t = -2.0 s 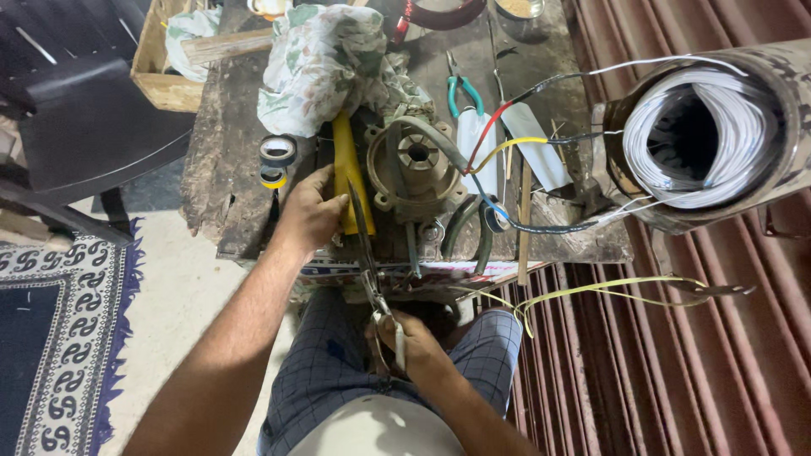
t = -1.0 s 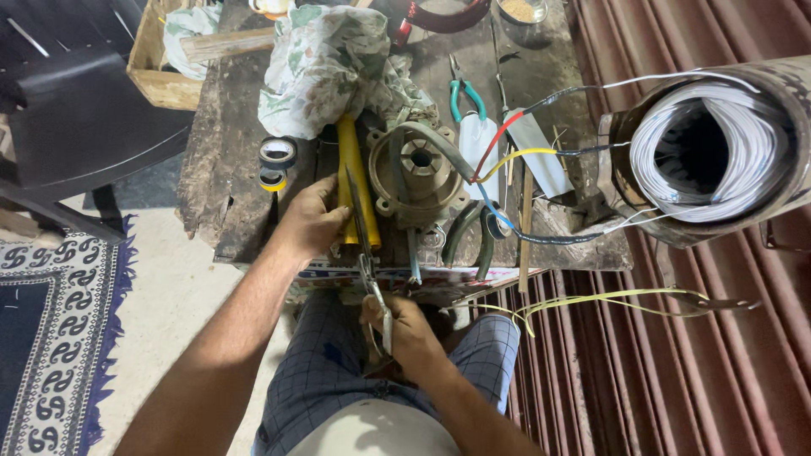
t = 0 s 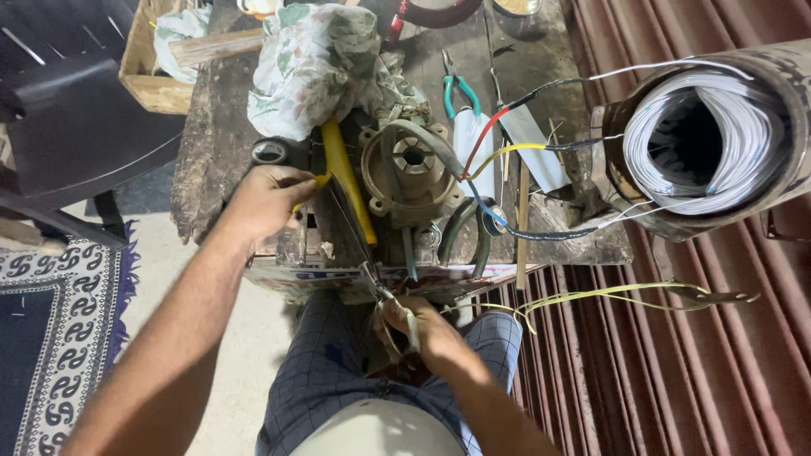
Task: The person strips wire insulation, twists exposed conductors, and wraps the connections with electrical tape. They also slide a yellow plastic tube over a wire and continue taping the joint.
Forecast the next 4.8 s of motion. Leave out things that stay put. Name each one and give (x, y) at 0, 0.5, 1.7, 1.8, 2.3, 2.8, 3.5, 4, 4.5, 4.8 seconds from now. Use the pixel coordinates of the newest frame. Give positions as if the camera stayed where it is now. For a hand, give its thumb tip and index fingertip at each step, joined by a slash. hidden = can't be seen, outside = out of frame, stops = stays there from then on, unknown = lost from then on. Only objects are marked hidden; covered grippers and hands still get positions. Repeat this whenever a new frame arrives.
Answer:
large metal scissors: (371, 275) (362, 255) (534, 219) stops
long yellow tube-shaped roll: (346, 180) (380, 174) stops
black rubber tape strip: (314, 185) (303, 192) (434, 248) (439, 253) (483, 281) (508, 315) (520, 323) (501, 319) (475, 312) (497, 326)
yellow backing strip: (314, 185) (303, 192) (434, 248) (439, 253) (487, 287) (510, 308) (522, 324) (526, 321) (493, 328) hidden
left hand: (314, 186)/(318, 182) (316, 179)/(318, 182) (439, 258)/(433, 231) (438, 265)/(435, 243) (462, 287)/(484, 273) (497, 313)/(499, 295) (510, 315)/(515, 300) (481, 321)/(486, 311) (454, 301)/(468, 299) (480, 306)/(501, 308)
right hand: (386, 308)/(378, 328) (372, 295)/(370, 309) (497, 276)/(505, 253) (478, 296)/(488, 266) (488, 293)/(496, 287) (505, 300)/(514, 298) (514, 306)/(525, 306) (547, 324)/(548, 323) (532, 348)/(513, 318) (495, 334)/(479, 318)

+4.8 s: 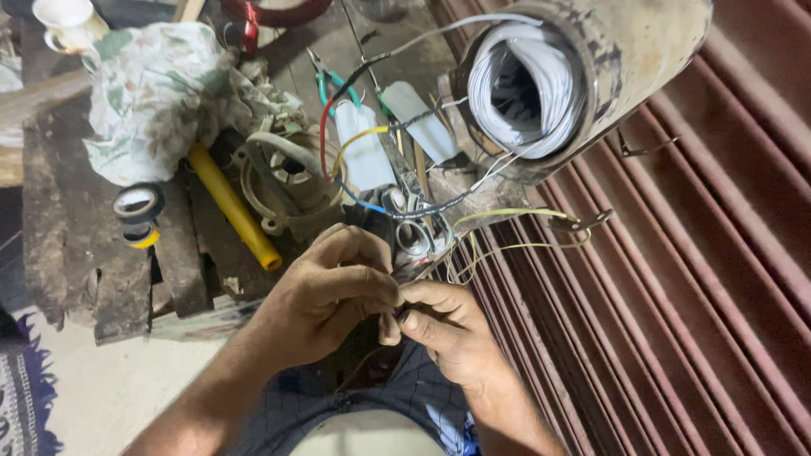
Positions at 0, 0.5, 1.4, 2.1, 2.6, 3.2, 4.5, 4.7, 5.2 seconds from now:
black rubber tape strip: (402, 310) (443, 184) (397, 142) (400, 149) (410, 203) (383, 114) (385, 93) (385, 103) (396, 148)
yellow lead wire: (357, 137) (357, 137) (379, 140) (383, 141) hidden hidden hidden hidden hidden
left hand: (376, 298)/(393, 294) (372, 176)/(365, 98) (373, 143)/(381, 121) (379, 151)/(382, 135) (376, 149)/(376, 142) (373, 158)/(370, 137) (371, 130)/(369, 114) (377, 143)/(380, 124) (378, 136)/(382, 115)
right hand: (406, 318)/(389, 307) (450, 197)/(436, 197) (391, 153)/(385, 160) (395, 163)/(389, 180) (423, 269)/(415, 260) (382, 102)/(378, 98) (399, 76)/(381, 65) (392, 99)/(389, 93) (398, 136)/(393, 76)

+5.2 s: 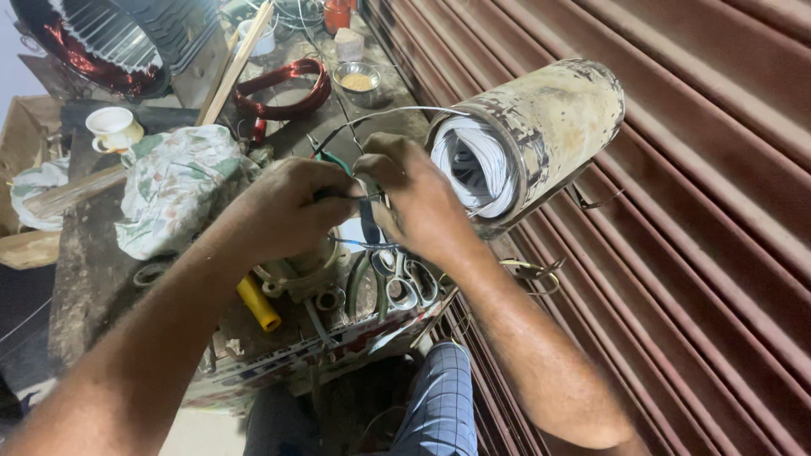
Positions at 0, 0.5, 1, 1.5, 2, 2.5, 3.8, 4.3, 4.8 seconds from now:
black rubber tape strip: (369, 220) (363, 163) (374, 221) (356, 215) (365, 160) (379, 211) (376, 186) (376, 172) (385, 195)
left hand: (352, 212)/(356, 194) (339, 208)/(343, 197) (355, 202)/(356, 192) (351, 203)/(351, 192) (350, 209)/(353, 192) (354, 204)/(361, 193) (359, 183)/(360, 176) (362, 192)/(370, 174) (365, 190)/(367, 180)
right hand: (371, 210)/(362, 164) (373, 154)/(370, 142) (389, 215)/(369, 162) (367, 215)/(364, 198) (378, 148)/(381, 148) (396, 208)/(362, 154) (409, 205)/(396, 179) (386, 157)/(370, 125) (390, 205)/(379, 165)

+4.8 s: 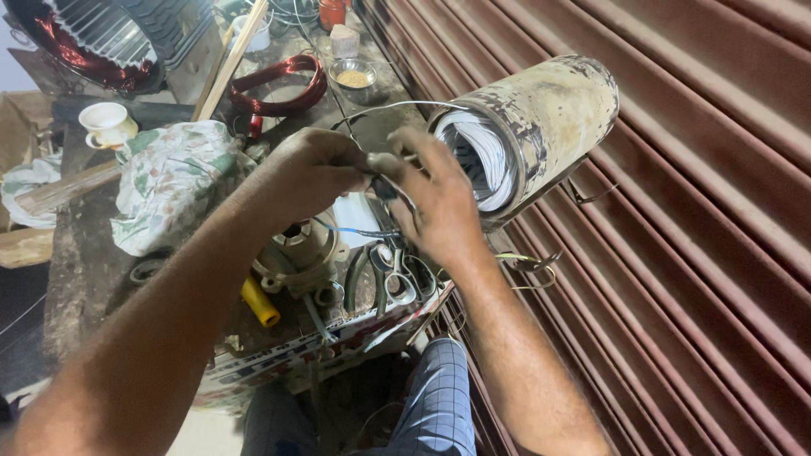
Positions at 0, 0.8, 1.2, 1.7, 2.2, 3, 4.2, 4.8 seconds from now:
black rubber tape strip: (384, 189) (388, 154) (381, 193) (384, 169) (380, 161) (387, 178) (378, 191) (387, 200)
left hand: (364, 184)/(366, 174) (367, 187)/(372, 171) (369, 184)/(370, 175) (364, 175)/(369, 173) (368, 188)/(373, 173) (365, 190)/(367, 182) (357, 188)/(375, 171) (381, 218)/(381, 208)
right hand: (389, 199)/(379, 158) (393, 155)/(382, 125) (396, 188)/(390, 146) (402, 163)/(403, 153) (398, 159)/(384, 131) (400, 173)/(401, 163) (412, 194)/(390, 181) (420, 192)/(391, 176)

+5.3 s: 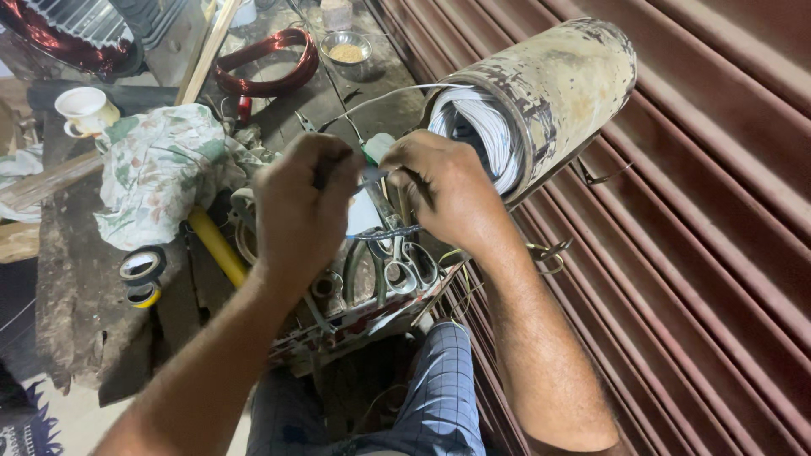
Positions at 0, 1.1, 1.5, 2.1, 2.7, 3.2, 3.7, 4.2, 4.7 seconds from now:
black rubber tape strip: (370, 174) (370, 185) (373, 189) (376, 202) (361, 175) (361, 181) (368, 188) (359, 175) (366, 183)
yellow lead wire: hidden (338, 182) (332, 188) (323, 197) hidden hidden hidden hidden (328, 185)
left hand: (356, 159)/(349, 159) (357, 187)/(377, 177) (361, 183)/(364, 177) (380, 234)/(379, 232) (354, 152)/(352, 147) (342, 169)/(352, 156) (357, 220)/(366, 205) (344, 156)/(335, 153) (337, 187)/(342, 150)
right hand: (392, 179)/(385, 164) (401, 179)/(377, 168) (382, 178)/(375, 168) (383, 172)/(378, 166) (387, 191)/(370, 179) (382, 184)/(369, 171) (380, 175)/(374, 164) (372, 192)/(375, 173) (372, 196)/(369, 175)

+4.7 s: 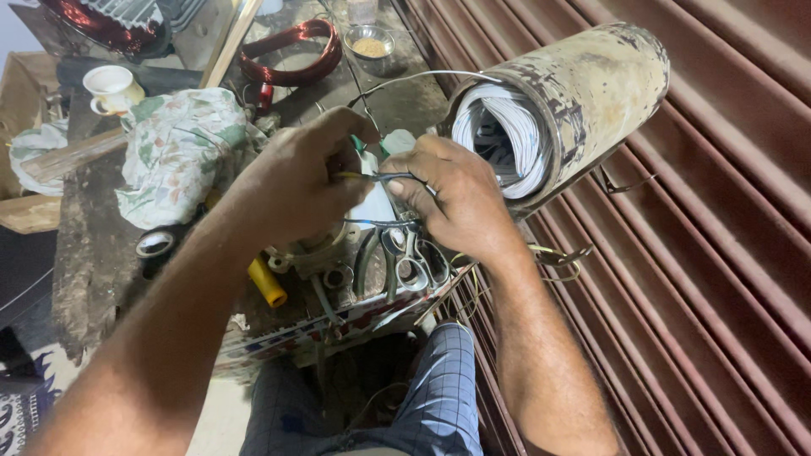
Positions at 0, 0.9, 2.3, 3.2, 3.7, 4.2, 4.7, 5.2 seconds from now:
yellow lead wire: (348, 175) (354, 181) hidden hidden (359, 181) (364, 182) (338, 184) (338, 184)
black electrical tape roll: (411, 272) (411, 272) (411, 272) (411, 272) (411, 272) (411, 272) (394, 256) (390, 249)
left hand: (357, 178)/(365, 141) (376, 210)/(382, 200) (369, 171)/(375, 159) (364, 179)/(373, 161) (367, 185)/(374, 163) (365, 190)/(379, 168) (331, 227)/(329, 212) (354, 273)/(346, 244)
right hand: (392, 189)/(391, 168) (395, 168)/(394, 162) (396, 186)/(382, 179) (398, 176)/(390, 169) (415, 191)/(406, 142) (409, 195)/(401, 161) (384, 259)/(399, 241) (390, 271)/(394, 262)

